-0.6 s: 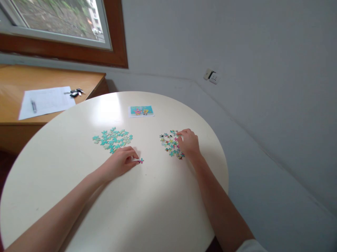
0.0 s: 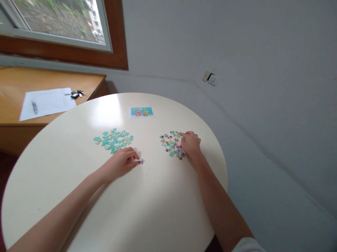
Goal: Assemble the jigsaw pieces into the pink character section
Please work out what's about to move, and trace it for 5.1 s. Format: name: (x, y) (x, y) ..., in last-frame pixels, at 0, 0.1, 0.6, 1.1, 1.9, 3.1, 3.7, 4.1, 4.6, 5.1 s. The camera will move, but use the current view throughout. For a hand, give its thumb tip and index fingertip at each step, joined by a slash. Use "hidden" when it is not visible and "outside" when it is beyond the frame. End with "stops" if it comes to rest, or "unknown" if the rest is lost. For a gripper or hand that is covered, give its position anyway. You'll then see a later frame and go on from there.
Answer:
right hand: (184, 139)/(180, 134) (184, 139)/(180, 134) (184, 139)/(181, 134) (184, 139)/(181, 136) (182, 140)/(179, 135) (180, 140)/(180, 139) (183, 142)/(181, 143) (181, 143)/(180, 144) (179, 140)/(176, 141) (175, 144)/(175, 143)

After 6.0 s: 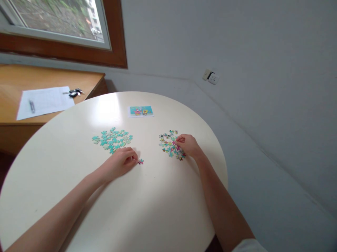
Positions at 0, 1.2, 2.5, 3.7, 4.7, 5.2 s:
right hand: (174, 143)/(175, 142) (172, 135)/(173, 135) (173, 138)/(170, 138) (178, 141)/(177, 139) (177, 148)/(178, 146) (178, 147)/(177, 146)

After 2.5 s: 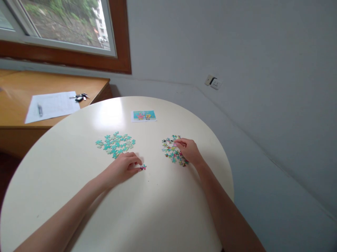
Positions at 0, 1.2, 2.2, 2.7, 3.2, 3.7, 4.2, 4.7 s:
right hand: (175, 144)/(173, 143) (181, 146)/(180, 145) (180, 153)/(181, 152) stops

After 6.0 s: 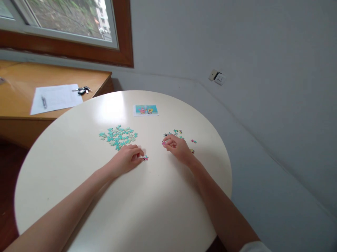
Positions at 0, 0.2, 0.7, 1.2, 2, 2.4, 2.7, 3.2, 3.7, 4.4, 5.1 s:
pink jigsaw piece: (163, 143) (158, 147) (153, 155) (154, 154) (149, 158) (148, 160) (147, 161) stops
right hand: (164, 146)/(163, 143) (160, 150)/(158, 151) (156, 159)/(152, 156) (154, 153)/(154, 155) (150, 159)/(148, 160) (149, 161)/(148, 163) (149, 165)/(149, 166) stops

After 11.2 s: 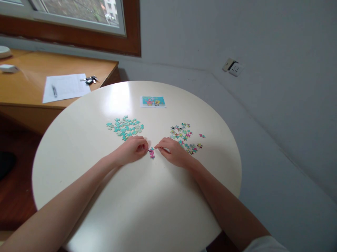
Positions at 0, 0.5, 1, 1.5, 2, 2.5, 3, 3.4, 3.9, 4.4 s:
right hand: (161, 148)/(154, 150) (160, 149)/(154, 152) (160, 149)/(154, 152) (160, 149)/(155, 151) (159, 150)/(156, 152) (159, 150)/(156, 151) (159, 150)/(156, 152) (159, 150)/(156, 152) (163, 144)/(159, 147) (181, 133)/(177, 133)

